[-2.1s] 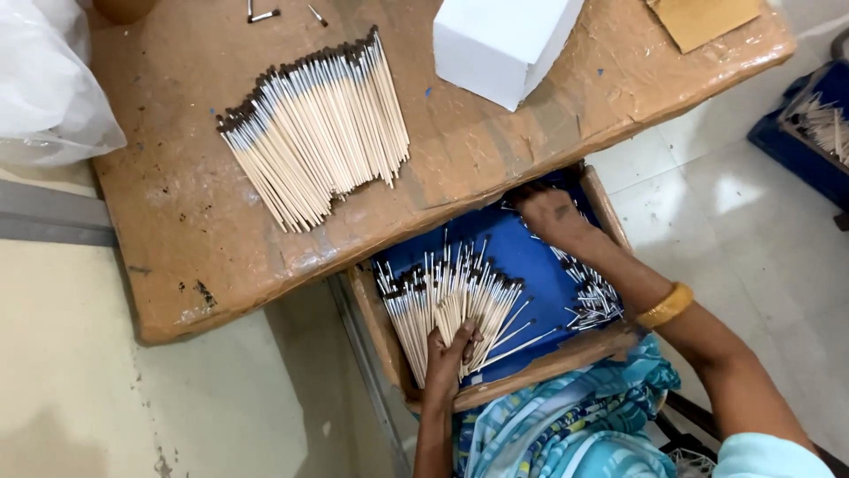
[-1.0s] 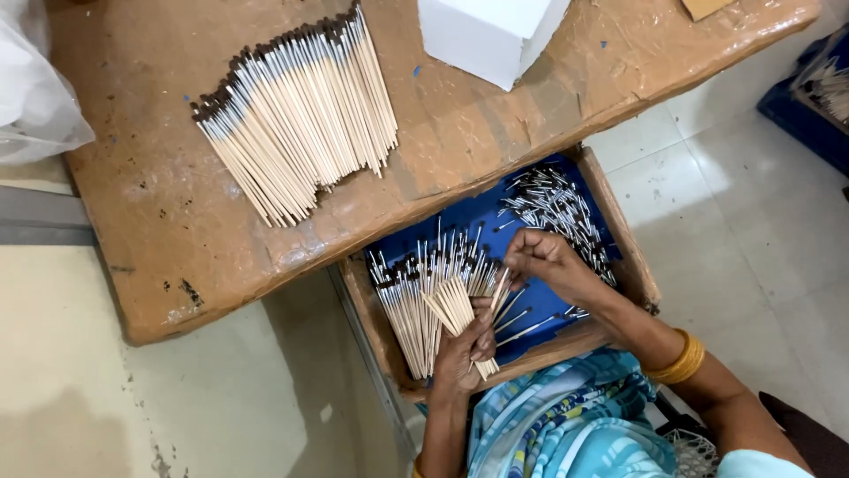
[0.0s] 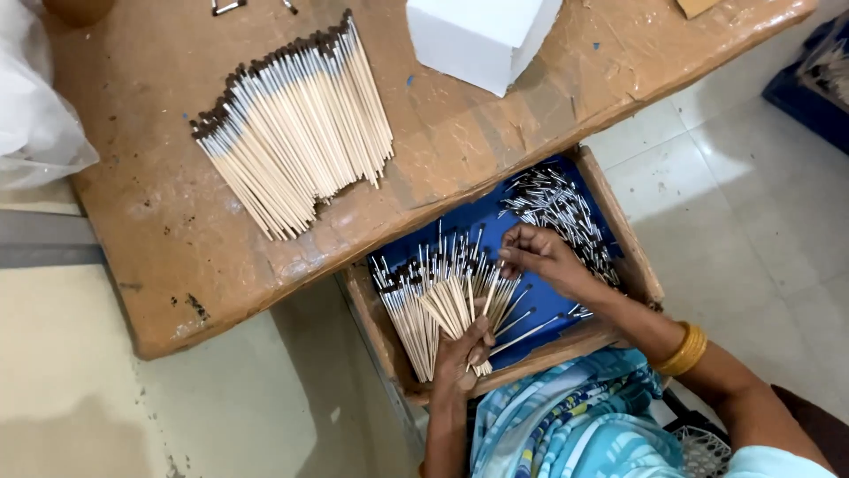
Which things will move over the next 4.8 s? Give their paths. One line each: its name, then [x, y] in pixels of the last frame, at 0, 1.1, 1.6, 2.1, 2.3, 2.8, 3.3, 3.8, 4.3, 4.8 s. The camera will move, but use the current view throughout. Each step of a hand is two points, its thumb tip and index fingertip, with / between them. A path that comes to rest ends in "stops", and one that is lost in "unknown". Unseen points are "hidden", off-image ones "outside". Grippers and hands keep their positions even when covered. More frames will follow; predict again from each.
bunch of bare wooden brush handles: [456, 319] [464, 317] [493, 328] [444, 324] [445, 324] [472, 309] [470, 310] [453, 312] [452, 314] [447, 317]
thin wooden paintbrush: hidden [509, 296] [501, 295] [508, 273] [508, 273] [508, 273] [508, 273] [508, 273] hidden hidden
left hand: [482, 319]/[483, 303] [490, 318]/[497, 309] [486, 333]/[485, 310] [461, 328]/[462, 316] [463, 324]/[464, 313] [495, 311]/[499, 297] [504, 309]/[505, 299] [454, 320]/[452, 297] [467, 319]/[466, 305] [472, 312]/[475, 304]
right hand: [506, 254]/[505, 253] [526, 259]/[528, 263] [508, 266]/[513, 273] [519, 225]/[517, 218] [523, 224]/[527, 217] [526, 243]/[521, 247] [519, 263]/[521, 268] [529, 281]/[507, 269] [525, 235]/[522, 225] [514, 241]/[509, 240]

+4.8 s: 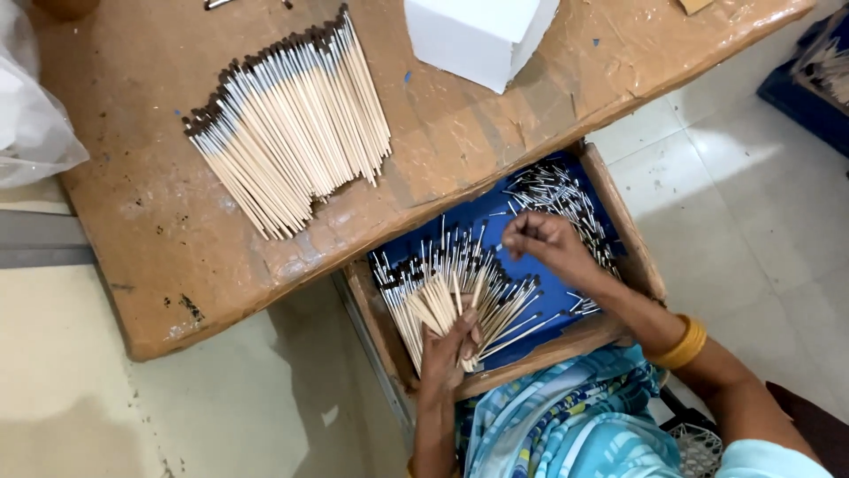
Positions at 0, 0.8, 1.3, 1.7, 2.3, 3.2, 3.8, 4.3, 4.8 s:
bunch of bare wooden brush handles: [444, 316] [457, 323] [449, 315] [458, 313] [464, 319] [453, 310] [490, 331] [450, 316] [465, 310]
left hand: [469, 311]/[472, 303] [467, 328]/[464, 309] [473, 313]/[468, 306] [485, 317]/[487, 312] [493, 324]/[490, 322] [479, 308]/[489, 296] [479, 336]/[481, 309] [465, 322]/[468, 312] [497, 316]/[498, 307]
right hand: [511, 238]/[506, 238] [499, 237]/[496, 222] [498, 248]/[495, 249] [510, 263]/[506, 270] [511, 276]/[510, 283] [511, 246]/[509, 249] [516, 269]/[520, 273] [523, 219]/[519, 209] [523, 253]/[523, 260]

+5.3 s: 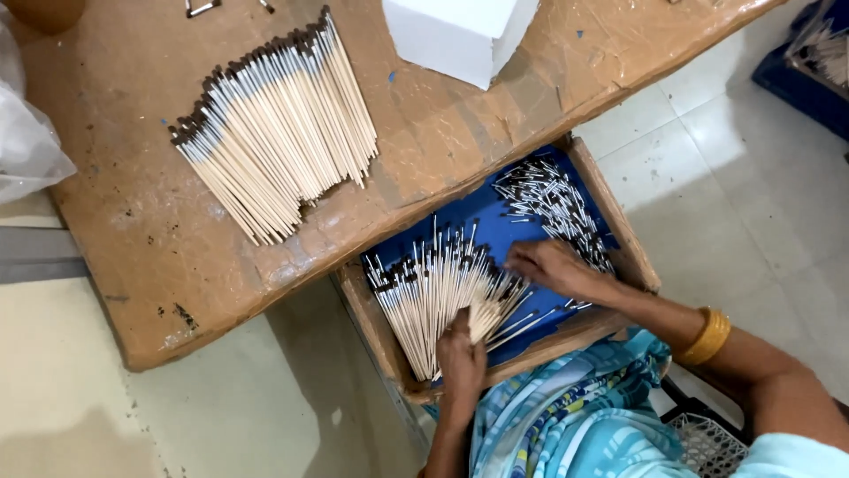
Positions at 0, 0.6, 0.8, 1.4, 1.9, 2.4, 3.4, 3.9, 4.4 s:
bunch of bare wooden brush handles: [483, 320] [449, 309] [457, 309] [484, 318] [442, 319] [455, 310] [447, 319] [460, 312] [463, 311]
left hand: [477, 332]/[475, 309] [473, 312]/[471, 303] [482, 312]/[485, 300] [489, 321]/[487, 302] [458, 320]/[450, 304] [478, 312]/[484, 300] [460, 325]/[462, 310] [484, 313]/[488, 303] [490, 317]/[496, 306]
right hand: [514, 262]/[516, 264] [503, 244]/[502, 247] [510, 247]/[507, 254] [507, 267]/[509, 273] [522, 228]/[519, 219] [505, 249]/[502, 254] [518, 222]/[510, 214] [506, 247]/[504, 246] [511, 266]/[512, 269]

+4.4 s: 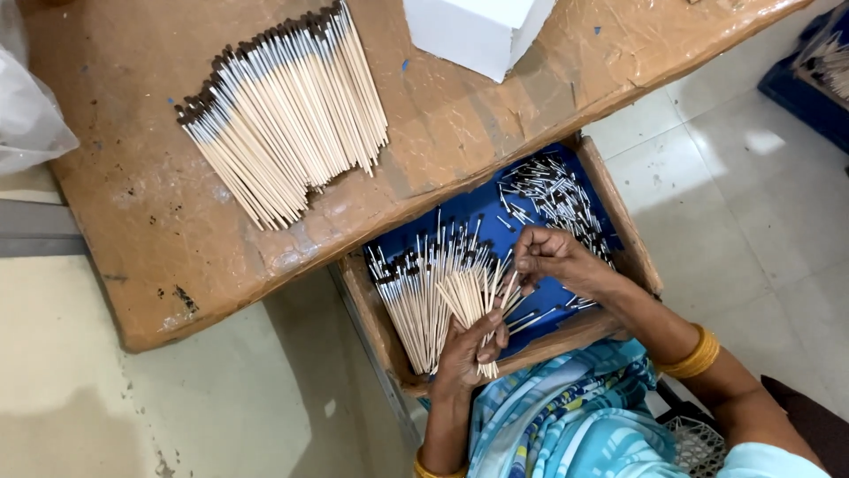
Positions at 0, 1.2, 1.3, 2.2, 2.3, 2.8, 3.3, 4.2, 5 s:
bunch of bare wooden brush handles: [468, 305] [450, 308] [451, 308] [498, 325] [489, 322] [443, 306] [460, 303] [439, 308] [484, 321]
left hand: [496, 312]/[502, 301] [475, 307]/[481, 297] [477, 308]/[483, 298] [478, 334]/[490, 299] [470, 333]/[480, 300] [459, 313]/[462, 302] [485, 306]/[489, 297] [460, 315]/[462, 327] [472, 330]/[472, 306]
right hand: [520, 261]/[520, 265] [508, 247]/[503, 254] [510, 251]/[506, 259] [505, 266]/[510, 276] [499, 253]/[510, 257] [509, 206]/[513, 198] [506, 256]/[505, 260] [488, 227]/[489, 221] [499, 266]/[501, 270]

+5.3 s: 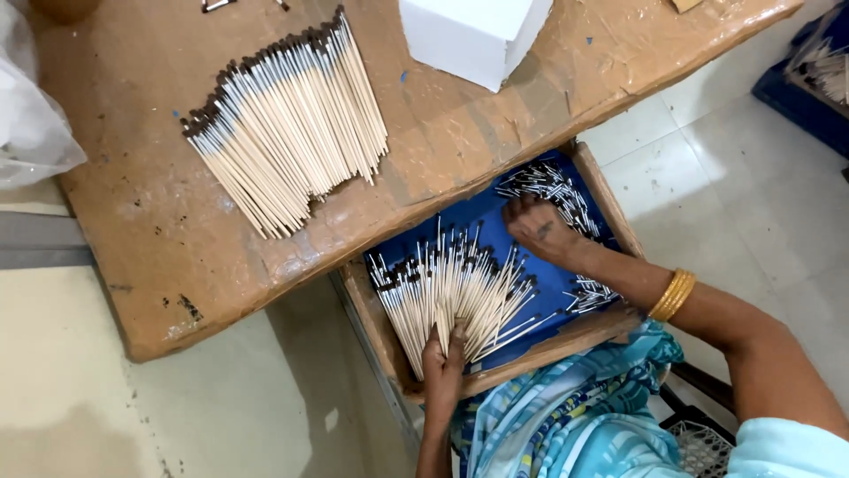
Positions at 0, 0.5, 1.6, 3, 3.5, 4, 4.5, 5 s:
bunch of bare wooden brush handles: [447, 323] [458, 313] [453, 313] [441, 319] [460, 313] [489, 317] [445, 317] [457, 315]
left hand: [458, 331]/[461, 319] [484, 313]/[480, 306] [470, 319]/[477, 309] [456, 328]/[459, 318] [487, 318]/[491, 306] [479, 332]/[481, 301] [460, 323]/[469, 316] [480, 317]/[487, 301]
right hand: [524, 222]/[518, 210] [512, 235]/[517, 228] [513, 239]/[507, 229] [529, 231]/[522, 218] [510, 260]/[508, 263] [499, 264]/[502, 271] [506, 233]/[502, 226] [507, 253]/[506, 260]

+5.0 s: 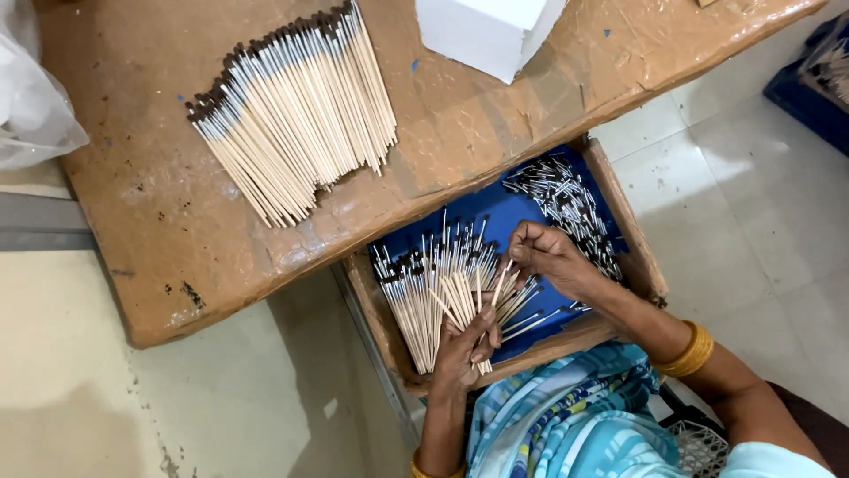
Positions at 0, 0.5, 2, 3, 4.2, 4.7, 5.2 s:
bunch of bare wooden brush handles: [463, 308] [496, 315] [472, 308] [464, 304] [458, 315] [456, 307] [455, 299]
left hand: [487, 310]/[495, 295] [490, 323]/[490, 297] [490, 309]/[491, 296] [484, 310]/[492, 299] [468, 326]/[469, 312] unknown
right hand: [517, 247]/[515, 254] [506, 257]/[509, 263] [500, 264]/[501, 269] [508, 250]/[506, 256] [519, 224]/[521, 213] [512, 258]/[513, 256] [521, 259]/[519, 260]

